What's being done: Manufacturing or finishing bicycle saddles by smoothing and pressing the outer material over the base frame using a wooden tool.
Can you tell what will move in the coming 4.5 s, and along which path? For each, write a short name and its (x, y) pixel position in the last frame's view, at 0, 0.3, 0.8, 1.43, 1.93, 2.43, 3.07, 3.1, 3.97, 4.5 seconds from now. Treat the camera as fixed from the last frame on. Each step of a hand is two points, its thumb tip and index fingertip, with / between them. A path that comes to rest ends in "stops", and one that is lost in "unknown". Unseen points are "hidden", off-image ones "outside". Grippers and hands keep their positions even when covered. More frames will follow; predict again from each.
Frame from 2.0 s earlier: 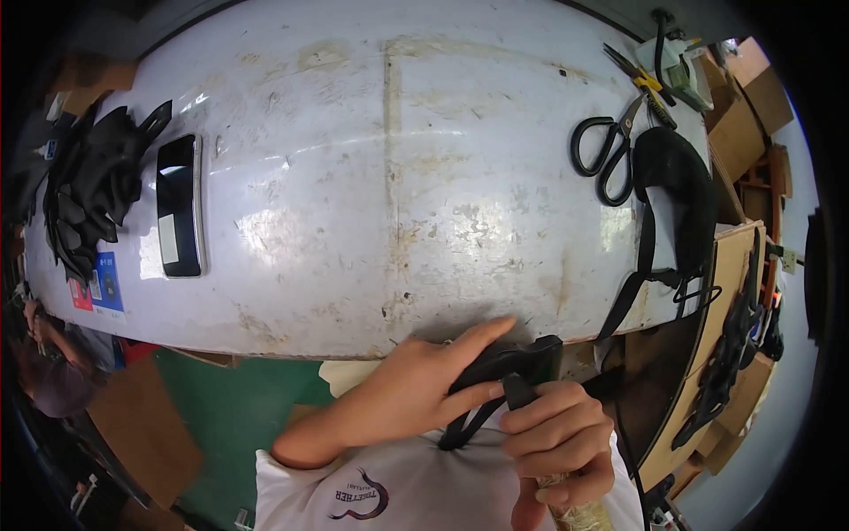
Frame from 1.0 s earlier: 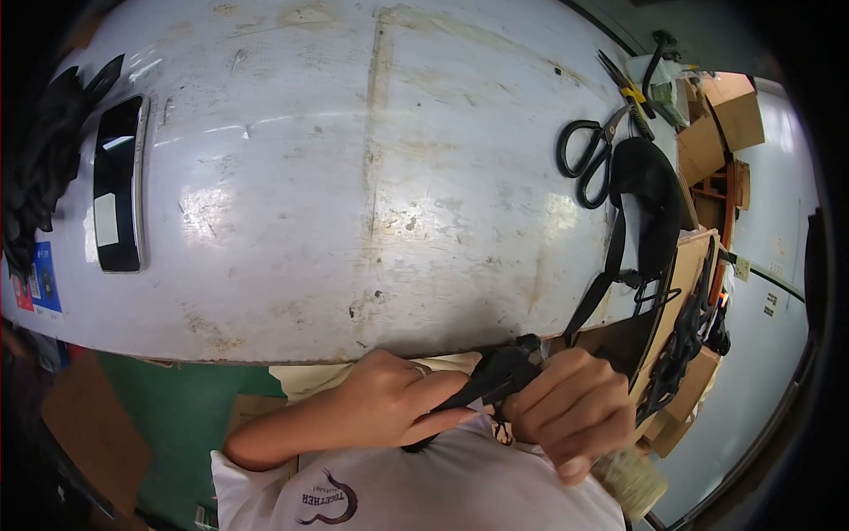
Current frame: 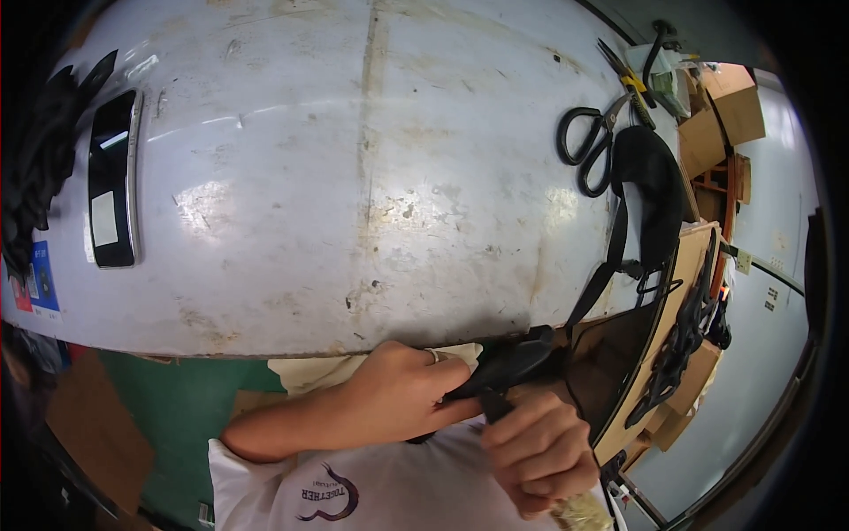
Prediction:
wooden smoothing tool: (547, 471) (525, 470) (506, 486) (616, 362) (569, 423) (590, 407) (538, 492) (538, 491) (556, 466) (581, 459)
covered black bicycle saddle: (488, 372) (488, 373) (489, 374) (478, 368) (493, 358) (497, 353) (462, 358) (462, 358) (457, 366) (447, 370)
left hand: (470, 406)/(444, 391) (471, 411)/(444, 394) (464, 406)/(446, 393) (458, 414)/(467, 359) (467, 420)/(485, 354) (498, 408)/(504, 355) (456, 410)/(467, 351) (456, 409)/(469, 351) (475, 409)/(450, 377) (446, 410)/(470, 354)
right hand: (525, 510)/(539, 481) (505, 506)/(517, 483) (471, 516)/(488, 492) (557, 398)/(540, 346) (483, 421)/(532, 364) (498, 423)/(536, 361) outside/(526, 513) outside/(524, 513) (557, 511)/(554, 480) (558, 518)/(550, 483)

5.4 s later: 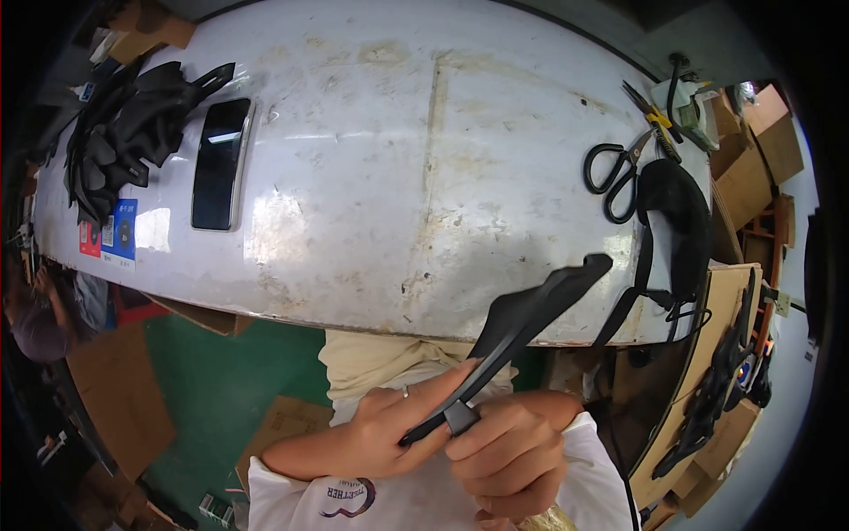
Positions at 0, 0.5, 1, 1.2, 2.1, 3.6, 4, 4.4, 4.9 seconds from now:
wooden smoothing tool: (511, 481) (603, 420) (548, 453) (523, 477) (592, 456) (508, 410) (520, 382) (531, 383) (534, 399)
covered black bicycle saddle: (515, 332) (524, 333) (548, 319) (555, 288) (439, 376) (449, 359) (444, 366) (437, 369) (434, 373)
left hand: (445, 424)/(469, 360) (448, 403)/(471, 349) (478, 410)/(512, 337) (504, 391)/(524, 309) (426, 413)/(444, 346) (477, 356)/(482, 336) (466, 363)/(478, 340) (465, 366)/(479, 346) (463, 366)/(472, 349)
right hand: (472, 513)/(486, 500) (586, 463)/(589, 432) (511, 487)/(532, 468) (500, 508)/(516, 489) (584, 502)/(598, 468) (474, 477)/(493, 449) (491, 464)/(508, 433) (512, 479)/(513, 451) (505, 493)/(510, 466)

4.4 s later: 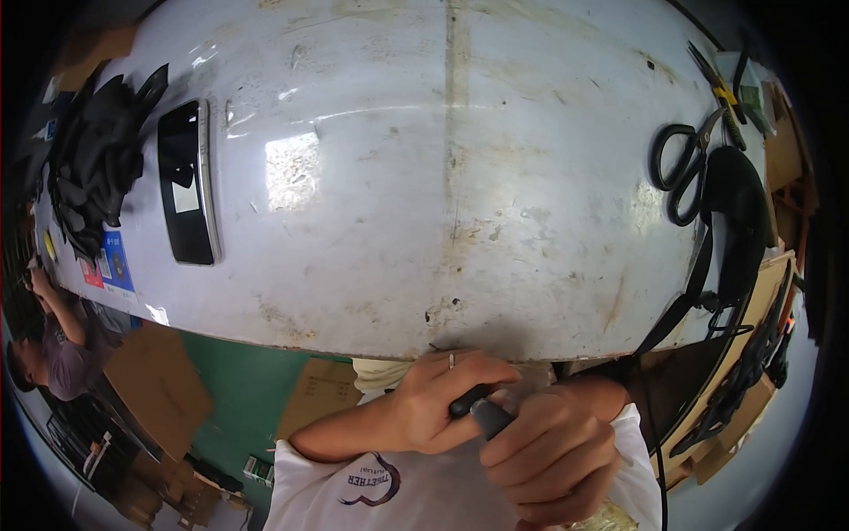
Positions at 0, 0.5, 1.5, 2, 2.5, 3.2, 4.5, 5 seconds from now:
wooden smoothing tool: (560, 481) (560, 485) (544, 467) (579, 473) (661, 449) (632, 278) stops
covered black bicycle saddle: (467, 401) (464, 404) (449, 403) (439, 396) (426, 398) (450, 450) (567, 349) hidden
left hand: (497, 398)/(513, 374) (495, 395)/(506, 376) (486, 391)/(500, 368) (471, 389)/(487, 374) (466, 397)/(484, 380) outside (531, 396)/(536, 305) (151, 124)/(138, 98)
right hand: outside/(533, 508) outside/(529, 518) outside/(514, 507) (542, 526)/(561, 505) (576, 415)/(610, 374) (496, 409)/(503, 385) (654, 350)/(634, 303) unknown

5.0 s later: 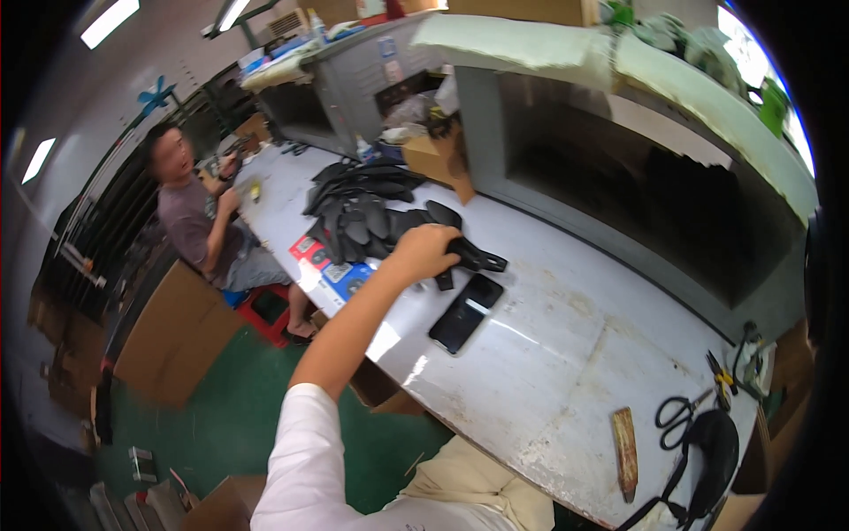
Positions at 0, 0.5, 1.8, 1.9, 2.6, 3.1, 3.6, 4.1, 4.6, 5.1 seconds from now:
bunch of black saddle covers: (438, 242) (416, 214) (486, 308) (484, 305) (480, 329) (516, 347) (474, 331) (550, 380) (461, 289) (439, 247)
black saddle cover: hidden hidden (551, 336) (543, 341) (588, 368) (587, 367) (616, 398) (598, 357) (569, 404) (611, 389)
left hand: (456, 259)/(457, 238) (408, 217)/(409, 198) (510, 379)/(534, 368) (497, 308)/(483, 295) (488, 387)/(505, 375) (550, 421)/(580, 408) (514, 344)/(506, 304) (568, 407)/(594, 373) (416, 226)/(429, 185) (443, 172)/(436, 163)

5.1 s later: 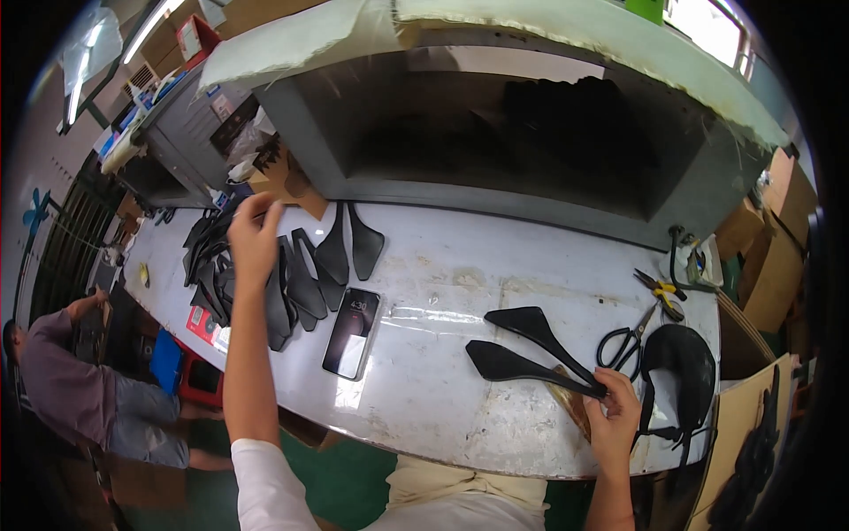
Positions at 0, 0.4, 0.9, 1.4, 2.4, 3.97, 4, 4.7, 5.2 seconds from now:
black saddle cover: (533, 352) (525, 337) (590, 218) (555, 178) hidden hidden hidden hidden hidden
black saddle cover: hidden hidden (482, 163) (497, 220) (377, 381) (515, 410) (514, 409) (510, 422) (495, 398)
glossy black saddle base: hidden hidden hidden hidden hidden (499, 459) (498, 460) (496, 408) (496, 408)
left hand: (278, 205)/(271, 196) (487, 165)/(498, 152) (467, 161)/(472, 141) (477, 241)/(492, 229) (385, 356)/(413, 367) (502, 423)/(508, 372) (502, 421)/(507, 369) (485, 457)/(496, 413) (475, 409)/(490, 374)
right hand: (590, 396)/(597, 376) (589, 361)/(593, 342) (648, 265)/(647, 258) (602, 220)/(602, 219) (651, 149)/(636, 143) (514, 441)/(543, 387) (511, 444)/(538, 390) (512, 439)/(522, 412) (513, 422)/(512, 386)

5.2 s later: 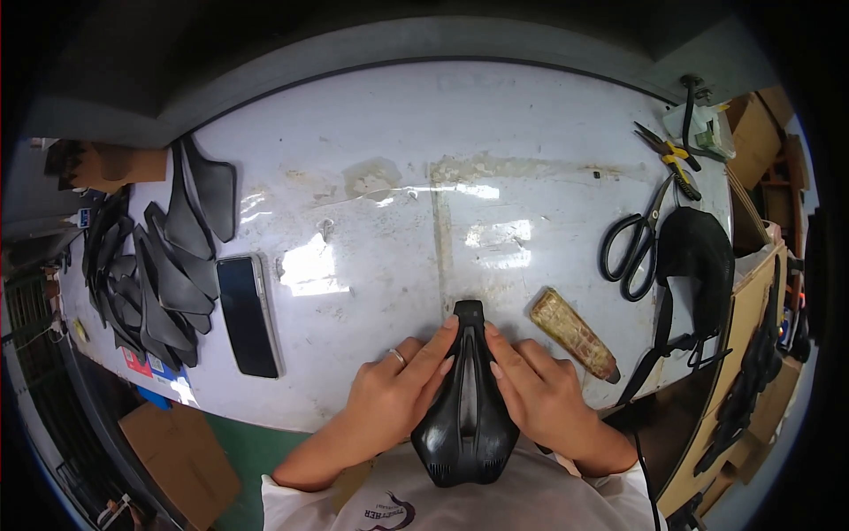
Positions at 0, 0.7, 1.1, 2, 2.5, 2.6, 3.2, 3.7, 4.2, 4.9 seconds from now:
black saddle cover: (468, 348) (470, 373) (474, 391) (499, 387) (497, 384) (498, 383) (499, 378) (493, 377) (480, 366) (468, 371)
glossy black saddle base: (467, 412) (466, 407) (474, 429) (494, 433) (481, 435) (480, 434) (490, 419) (479, 418) (481, 381) (473, 403)
left hand: (445, 365)/(453, 318) (458, 392)/(456, 340) (463, 384)/(473, 317) (474, 326)/(471, 271) (481, 336)/(472, 274) (478, 334)/(469, 272) (478, 333)/(472, 272) (469, 343)/(474, 277) (470, 450)/(485, 440) (473, 469)/(444, 395)
right hand: (500, 370)/(490, 328) (481, 404)/(487, 347) (487, 397)/(491, 340) (522, 490)/(517, 495) (523, 446)/(504, 442) (527, 461)/(518, 455) (513, 462)/(525, 406) (509, 459)/(517, 404) (504, 453)/(516, 396) (498, 447)/(508, 391)

